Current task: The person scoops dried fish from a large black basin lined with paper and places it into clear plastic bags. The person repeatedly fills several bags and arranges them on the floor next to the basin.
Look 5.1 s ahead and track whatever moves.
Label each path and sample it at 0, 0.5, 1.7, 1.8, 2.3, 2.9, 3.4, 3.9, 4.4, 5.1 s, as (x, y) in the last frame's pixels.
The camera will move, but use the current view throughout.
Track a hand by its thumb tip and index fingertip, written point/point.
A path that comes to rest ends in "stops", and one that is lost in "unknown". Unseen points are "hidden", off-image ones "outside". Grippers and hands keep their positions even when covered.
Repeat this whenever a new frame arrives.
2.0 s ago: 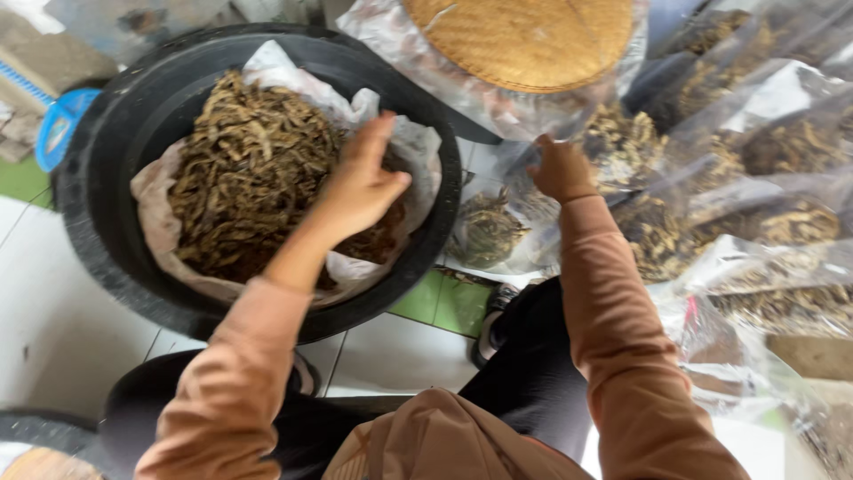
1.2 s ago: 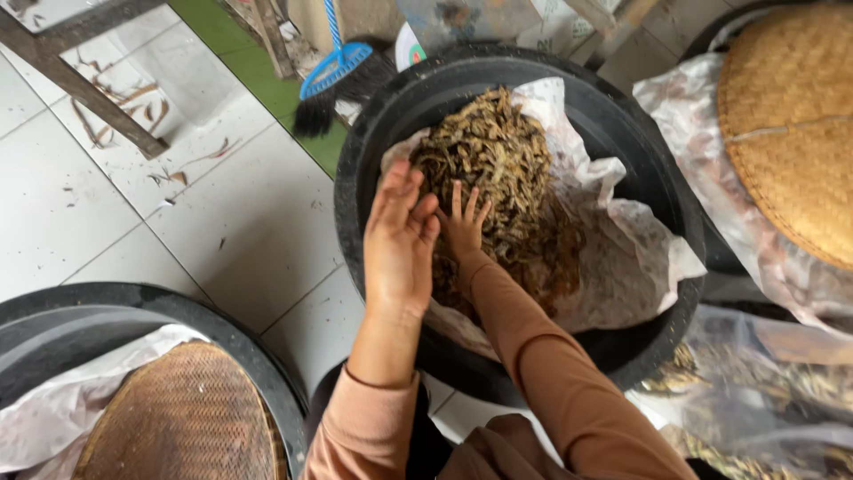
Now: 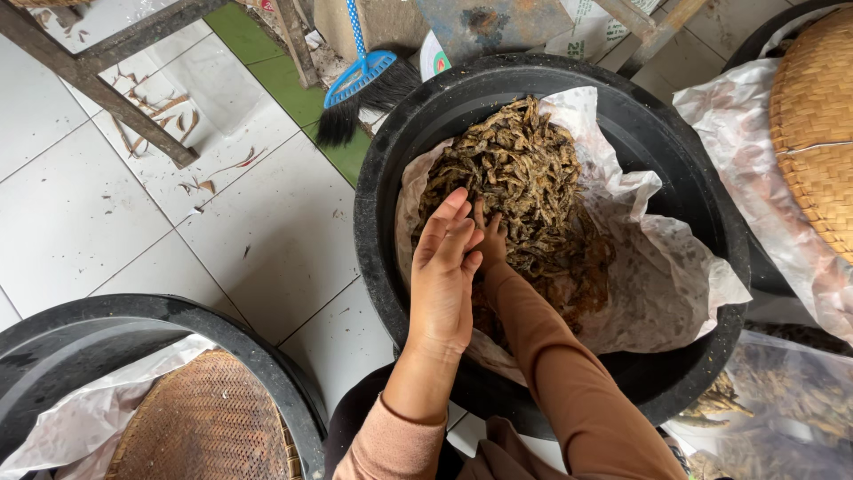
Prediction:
clear plastic bag of dried fish: (726, 393) (726, 393) (766, 391) (755, 390) (733, 371) stops
left hand: (466, 223)/(463, 194) (486, 219)/(485, 191) (828, 363)/(823, 345) (807, 351)/(817, 325) outside (460, 175)/(462, 156) (448, 195)/(453, 174) (423, 190)/(428, 170) (461, 186)/(462, 165) (483, 187)/(485, 167)
right hand: (464, 240)/(466, 213) (478, 241)/(481, 224) outside outside (845, 375)/outside (563, 304)/(567, 260) (414, 264)/(409, 234) (454, 270)/(456, 248) (421, 282)/(416, 246) (462, 276)/(465, 242)

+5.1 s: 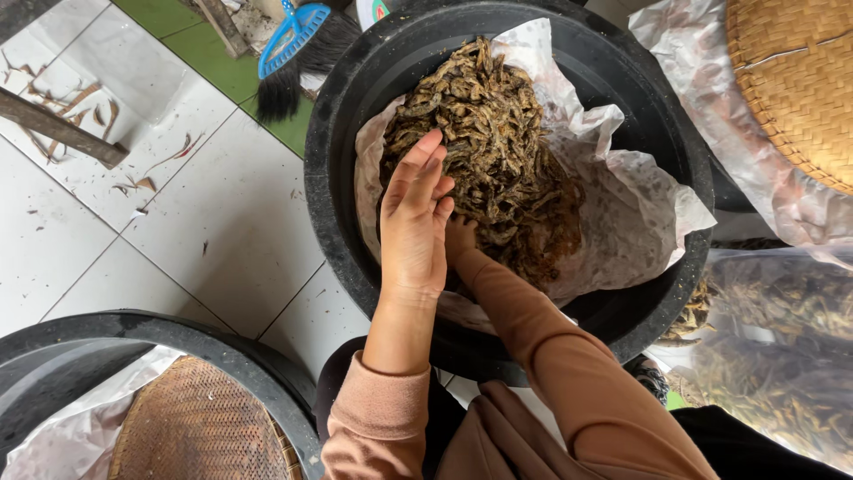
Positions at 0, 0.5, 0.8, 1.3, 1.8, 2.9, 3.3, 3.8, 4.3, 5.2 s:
handful of dried fish: hidden hidden (488, 254) outside outside outside outside outside (786, 310) hidden
left hand: (435, 161)/(435, 136) (495, 167)/(499, 144) (501, 163)/(505, 139) (491, 167)/(491, 148) (500, 176)/(503, 157) (520, 185)/(521, 164) (608, 229)/(621, 205) (808, 315)/(813, 319) (803, 310)/(804, 311) (575, 203)/(574, 173)
right hand: (430, 250)/(428, 213) (482, 242)/(471, 217) (482, 270)/(476, 231) outside outside outside outside outside (765, 349)/(762, 305) (591, 265)/(610, 231)

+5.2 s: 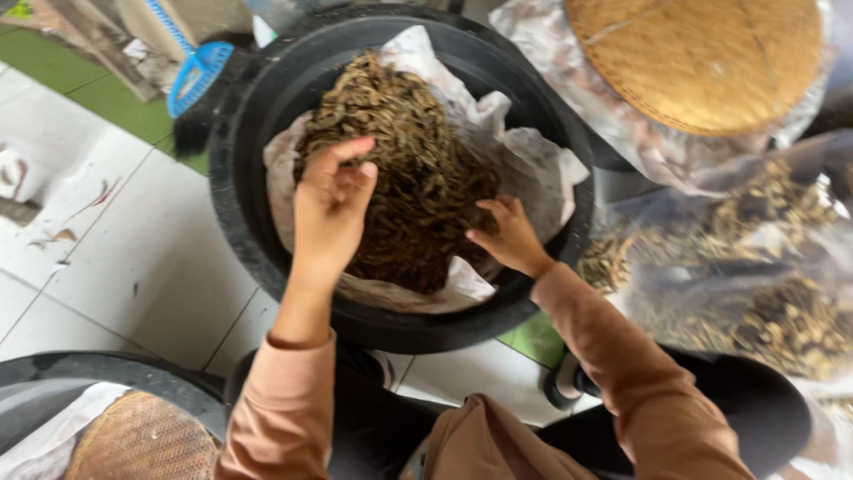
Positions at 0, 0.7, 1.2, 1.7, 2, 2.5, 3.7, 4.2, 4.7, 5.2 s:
clear plastic bag of dried fish: (613, 260) (613, 260) (613, 260) (613, 260) (613, 260) (613, 260) (613, 260) (609, 269) (589, 258) (619, 256)
handful of dried fish: hidden hidden hidden hidden hidden (417, 220) (798, 208) (790, 216) (745, 240) (664, 264)
left hand: (373, 167)/(367, 142) (288, 172)/(302, 160) (318, 163)/(328, 147) (313, 171)/(326, 157) (315, 168)/(326, 156) (330, 163)/(337, 150) (691, 255)/(668, 235) (630, 265)/(642, 244) (622, 234)/(640, 194) (648, 257)/(657, 191)
right hand: (469, 234)/(480, 201) (415, 167)/(433, 156) (372, 235)/(381, 207) (381, 223)/(407, 194) (381, 226)/(402, 195) (408, 247)/(421, 210) (776, 211)/(813, 182) (751, 227)/(767, 206) (703, 248)/(790, 218) (643, 295)/(652, 264)

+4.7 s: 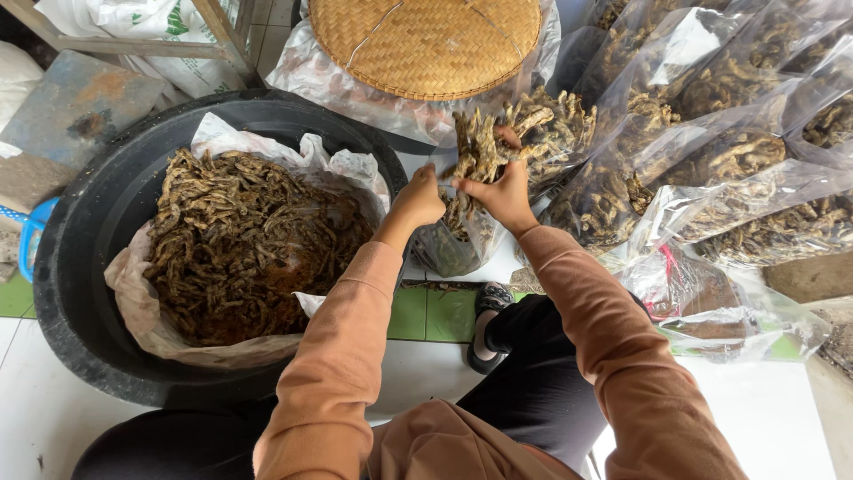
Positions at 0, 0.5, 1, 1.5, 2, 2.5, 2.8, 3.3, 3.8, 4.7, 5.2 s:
clear plastic bag of dried fish: (457, 227) (472, 214) stops
handful of dried fish: (477, 160) (482, 204) hidden hidden hidden hidden hidden hidden hidden hidden hidden
left hand: (430, 198)/(429, 160) (445, 207)/(426, 152) (453, 219)/(434, 148) (100, 261)/(112, 244) (115, 292)/(135, 273) (126, 290)/(142, 268) (117, 284)/(128, 259) (107, 285)/(123, 262) (93, 297)/(102, 274) (111, 290)/(122, 270) (165, 267)/(172, 256)
right hand: (453, 181)/(496, 127) (475, 238)/(479, 208) (489, 160)/(508, 145) (336, 266)/(331, 232) (308, 220)/(326, 195) (314, 285)/(323, 269) (337, 250)/(354, 240) (267, 340)/(281, 321) (242, 350)/(254, 329) (270, 350)/(280, 332) (270, 344)/(279, 326)

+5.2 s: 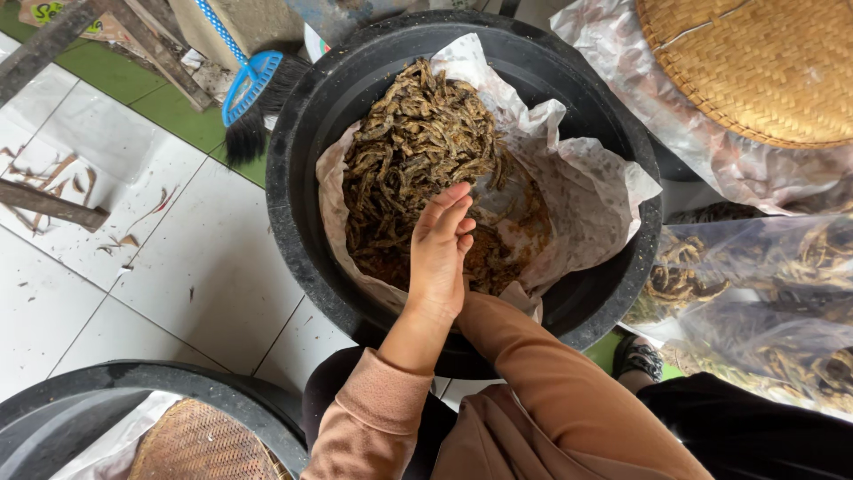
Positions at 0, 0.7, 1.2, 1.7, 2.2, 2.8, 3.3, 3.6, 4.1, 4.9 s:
handful of dried fish: hidden (503, 238) outside (761, 250) hidden hidden hidden hidden hidden hidden
handful of dried fish: hidden hidden hidden hidden hidden hidden hidden (408, 238) (540, 219) hidden
left hand: (466, 203)/(464, 189) (440, 192)/(436, 174) (431, 187)/(435, 177) (436, 189)/(439, 178) (417, 188)/(419, 171) (337, 248)/(344, 229) (346, 243)/(351, 226) (348, 243)/(351, 226) (387, 208)/(396, 193) (464, 194)/(467, 176)
right hand: (413, 278)/(421, 263) (490, 226)/(487, 219) outside (736, 252)/(756, 243) (543, 227)/(557, 199) (426, 199)/(450, 188) (398, 263)/(391, 225) (410, 255)/(401, 220) (535, 225)/(545, 190) (754, 236)/(795, 221)

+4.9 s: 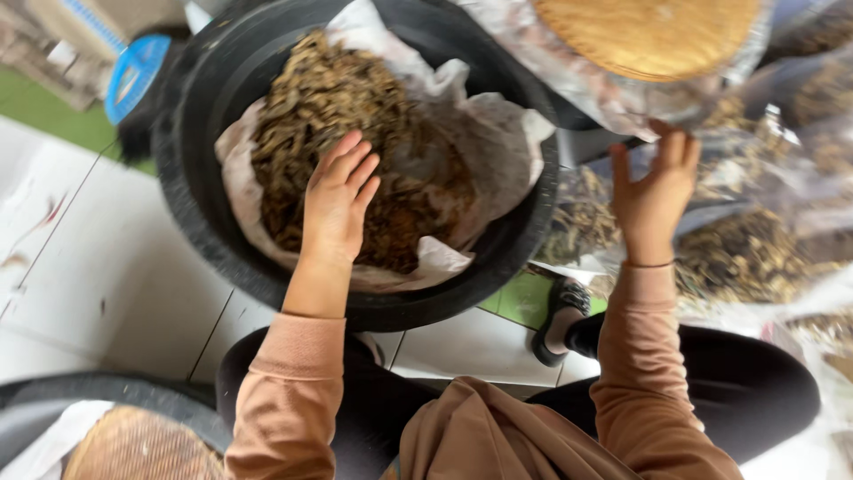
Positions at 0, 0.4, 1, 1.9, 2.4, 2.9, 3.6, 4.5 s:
handful of dried fish: hidden hidden hidden (416, 197) (737, 174) hidden hidden hidden
left hand: (348, 151)/(353, 135) (236, 167)/(244, 144) (249, 173)/(265, 155) (343, 153)/(350, 138) (424, 190)/(430, 179) (377, 158)/(384, 142) (315, 176)/(324, 162) (330, 160)/(332, 146)
right hand: (617, 156)/(645, 137) (335, 256)/(320, 229) (355, 271)/(342, 244) (412, 222)/(411, 187) (715, 179)/(732, 148) (552, 162)/(579, 137) (383, 188)/(404, 177) (421, 192)/(429, 179)

